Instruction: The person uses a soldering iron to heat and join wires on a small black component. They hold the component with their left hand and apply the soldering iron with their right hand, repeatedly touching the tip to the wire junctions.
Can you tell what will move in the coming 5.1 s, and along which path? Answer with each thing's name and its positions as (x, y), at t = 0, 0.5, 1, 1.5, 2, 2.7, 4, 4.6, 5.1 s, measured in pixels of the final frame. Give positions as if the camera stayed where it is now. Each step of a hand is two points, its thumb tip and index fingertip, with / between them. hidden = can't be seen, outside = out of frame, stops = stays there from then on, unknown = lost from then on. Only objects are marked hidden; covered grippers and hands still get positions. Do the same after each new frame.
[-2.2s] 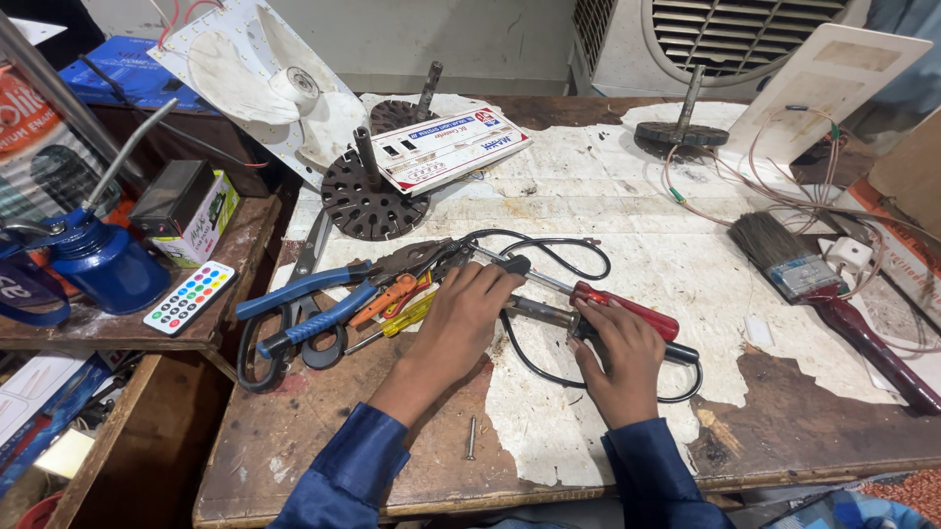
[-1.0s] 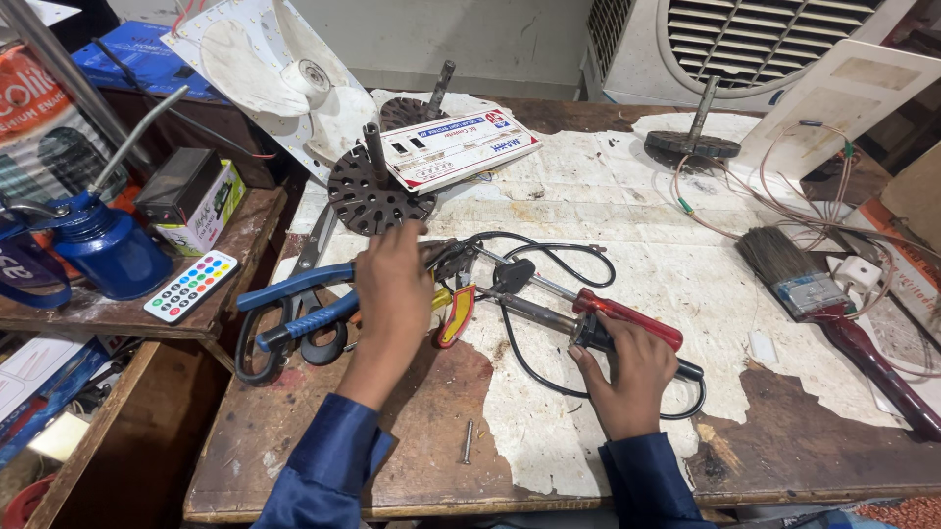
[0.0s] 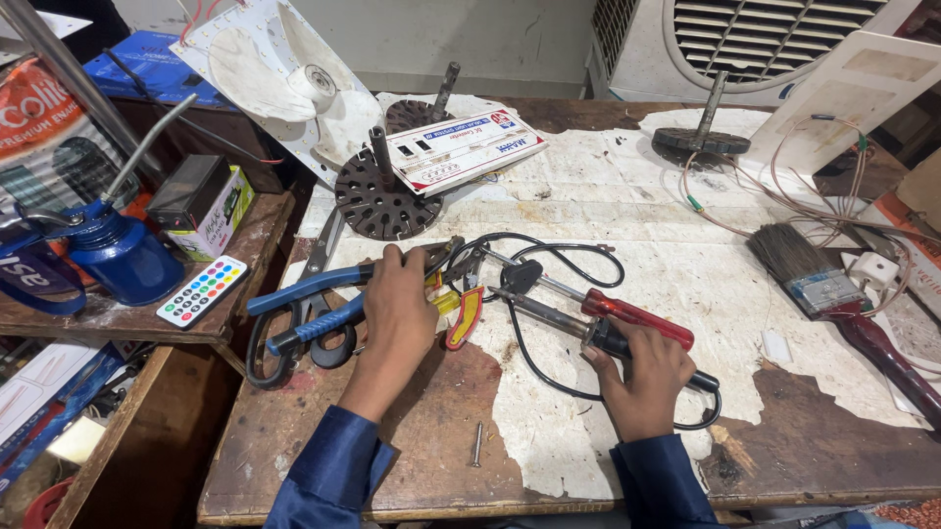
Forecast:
black-handled soldering iron: (598, 335) (602, 342) (601, 350) (600, 355) (603, 355) (603, 354) (593, 348) stops
orange-handled blade tool: (412, 294) (486, 318) (493, 331) (480, 329) (502, 342) (475, 326) (504, 319) (489, 324) (487, 322)
left hand: (417, 301)/(420, 262) (503, 318)/(522, 295) (497, 331)/(518, 300) (487, 326)/(498, 300) (492, 345)/(515, 317) (488, 308)/(479, 297) (502, 332)/(524, 293) (494, 342)/(514, 286) (491, 343)/(511, 284)
right hand: (585, 350)/(615, 322) (609, 342)/(616, 342) (610, 335)/(620, 351) (621, 327)/(626, 358) (621, 326)/(625, 351) (619, 330)/(625, 327) (562, 368)/(601, 328) (570, 363)/(610, 323) (631, 356)/(642, 346)

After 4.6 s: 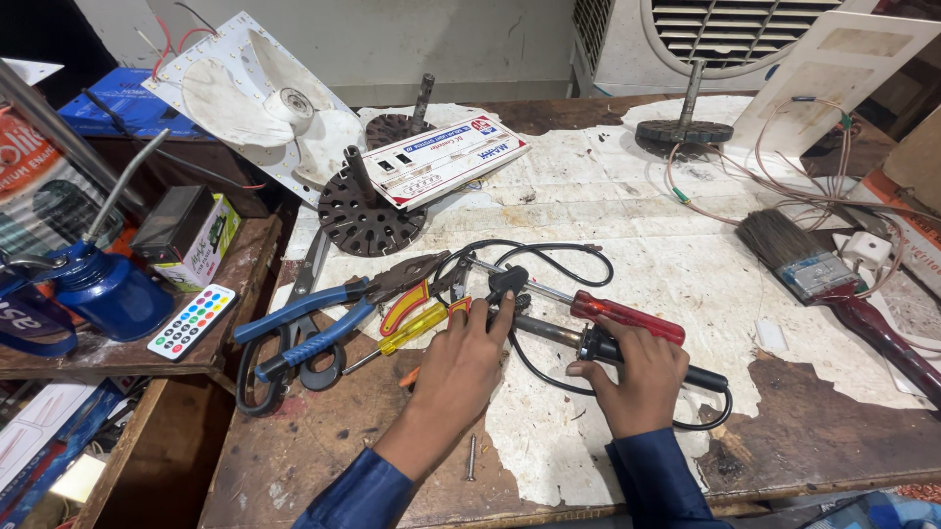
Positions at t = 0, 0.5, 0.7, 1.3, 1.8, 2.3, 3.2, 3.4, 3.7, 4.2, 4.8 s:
orange-handled blade tool: (465, 341) (465, 339) (468, 335) (524, 365) (511, 356) (515, 374) (471, 325) (462, 335) (484, 353) (442, 347) (500, 360)
left hand: (487, 350)/(504, 293) (485, 351)/(501, 291) (489, 355)/(510, 296) (552, 394)/(584, 352) (523, 377)/(561, 339) (528, 390)/(571, 362) (481, 340)/(516, 288) (481, 354)/(497, 297) (494, 364)/(520, 324) (471, 338)/(474, 299) (502, 368)/(534, 320)
right hand: (567, 366)/(603, 322) (627, 354)/(638, 343) (614, 357)/(641, 361) (627, 368)/(627, 351) (616, 365)/(623, 348) (611, 366)/(620, 347) (618, 359)/(630, 345) (624, 365)/(644, 331) (625, 377)/(628, 345) (630, 379)/(627, 357) (622, 364)/(631, 351)

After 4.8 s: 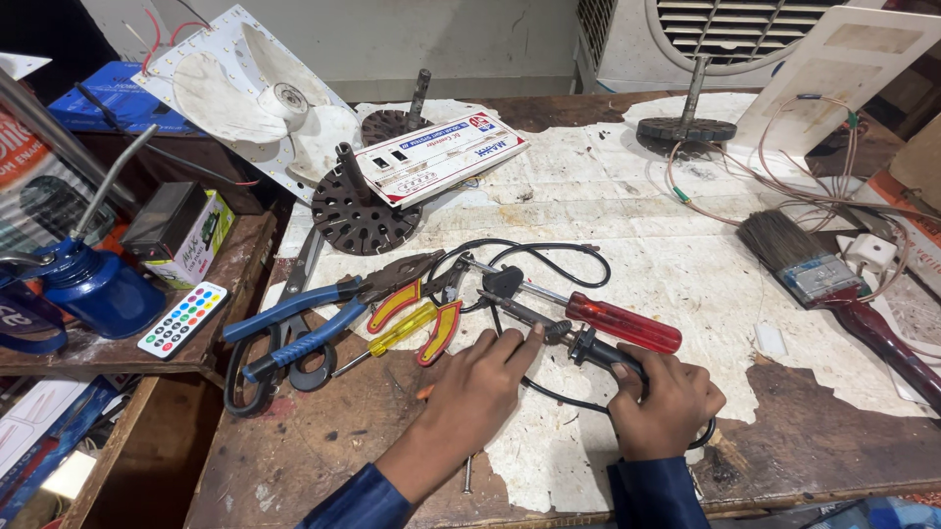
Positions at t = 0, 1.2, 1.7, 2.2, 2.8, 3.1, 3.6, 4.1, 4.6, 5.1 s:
orange-handled blade tool: (494, 361) (472, 340) (484, 351) (467, 338) (467, 340) (473, 337) (477, 349) (446, 316) stops
left hand: (496, 369)/(529, 321) (493, 347)/(505, 298) (502, 358)/(523, 315) (489, 343)/(491, 299) (492, 342)/(497, 296) (494, 343)/(502, 296) (499, 347)/(502, 307) (469, 331)/(453, 280) (469, 335)/(452, 287) (464, 334)/(445, 281)

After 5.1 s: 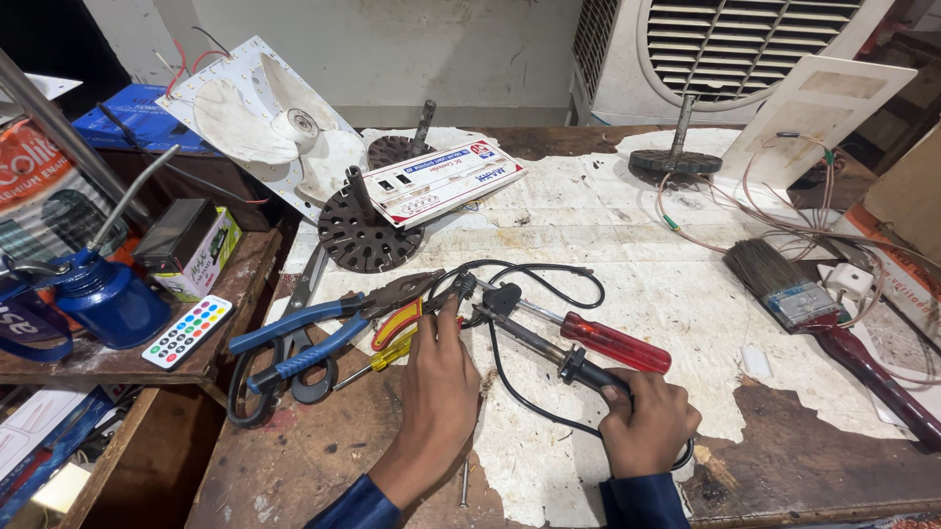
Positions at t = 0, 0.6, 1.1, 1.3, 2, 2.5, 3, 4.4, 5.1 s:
black-handled soldering iron: (576, 364) (593, 370) (603, 373) (603, 373) (605, 371) (607, 370) (606, 371) (603, 373) (578, 367)
orange-handled blade tool: (440, 334) (442, 335) (444, 338) (444, 338) (448, 341) (450, 342) (450, 344) (452, 343) (473, 369)
left hand: (462, 351)/(445, 300) (463, 350)/(446, 301) (463, 349)/(449, 304) (463, 351)/(449, 304) (472, 359)/(454, 308) (470, 356)/(455, 310) (470, 357)/(458, 312) (472, 355)/(462, 310) (495, 375)/(502, 329)
right hand: (611, 391)/(612, 377) (632, 399)/(635, 390) (640, 405)/(644, 397) (639, 404)/(644, 395) (641, 402)/(646, 383) (643, 398)/(649, 383) (642, 395)/(648, 382) (644, 397)/(649, 382) (610, 383)/(615, 370)

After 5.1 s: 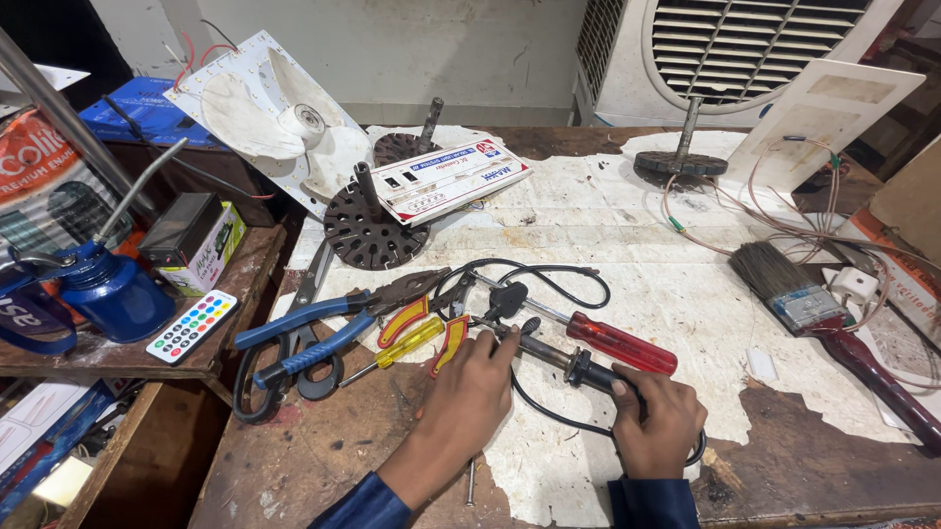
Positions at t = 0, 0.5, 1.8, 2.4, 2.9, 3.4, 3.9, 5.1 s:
orange-handled blade tool: (478, 367) (481, 373) (463, 360) (489, 373) (495, 375) (470, 366) (463, 359) (453, 359)
left hand: (499, 374)/(507, 328) (500, 384)/(517, 337) (492, 363)/(501, 322) (511, 379)/(529, 341) (507, 382)/(536, 339) (494, 365)/(508, 322) (493, 361)/(502, 318) (476, 368)/(490, 317)
right hand: (614, 383)/(619, 371) (607, 385)/(612, 370) (606, 380)/(613, 374) (604, 378)/(612, 370) (605, 379)/(613, 370) (605, 377)/(614, 370) (604, 378)/(613, 368) (599, 366)/(604, 358)

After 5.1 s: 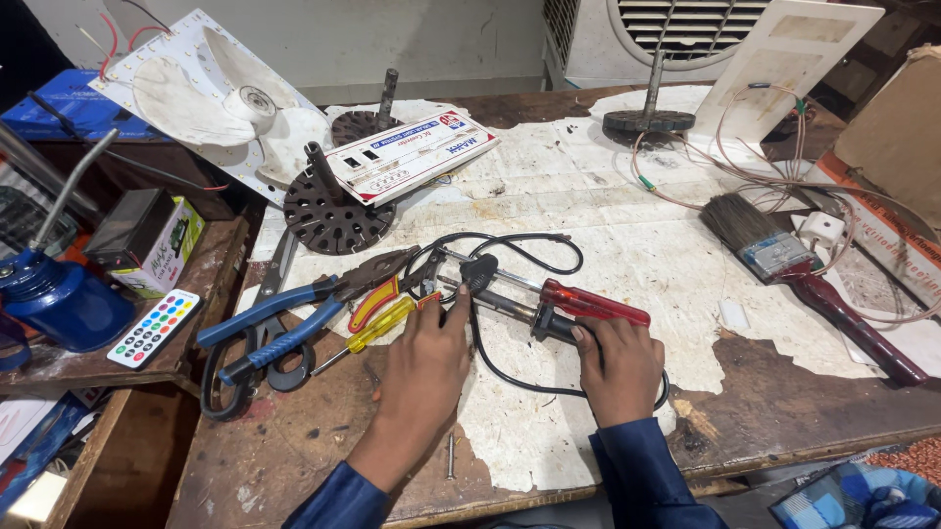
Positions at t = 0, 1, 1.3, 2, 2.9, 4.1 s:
orange-handled blade tool: (431, 338) (434, 337) (453, 343) (457, 346) (456, 345) (442, 342)
left hand: (454, 345)/(465, 293) (466, 336)/(473, 294) (476, 347)/(489, 303) (480, 350)/(496, 308) (470, 355)/(494, 304) (461, 342)/(480, 297)
right hand: (577, 331)/(582, 323) (568, 340)/(584, 325) (568, 352)/(586, 325) (582, 347)/(592, 329) (586, 344)/(599, 328) (580, 351)/(597, 335)

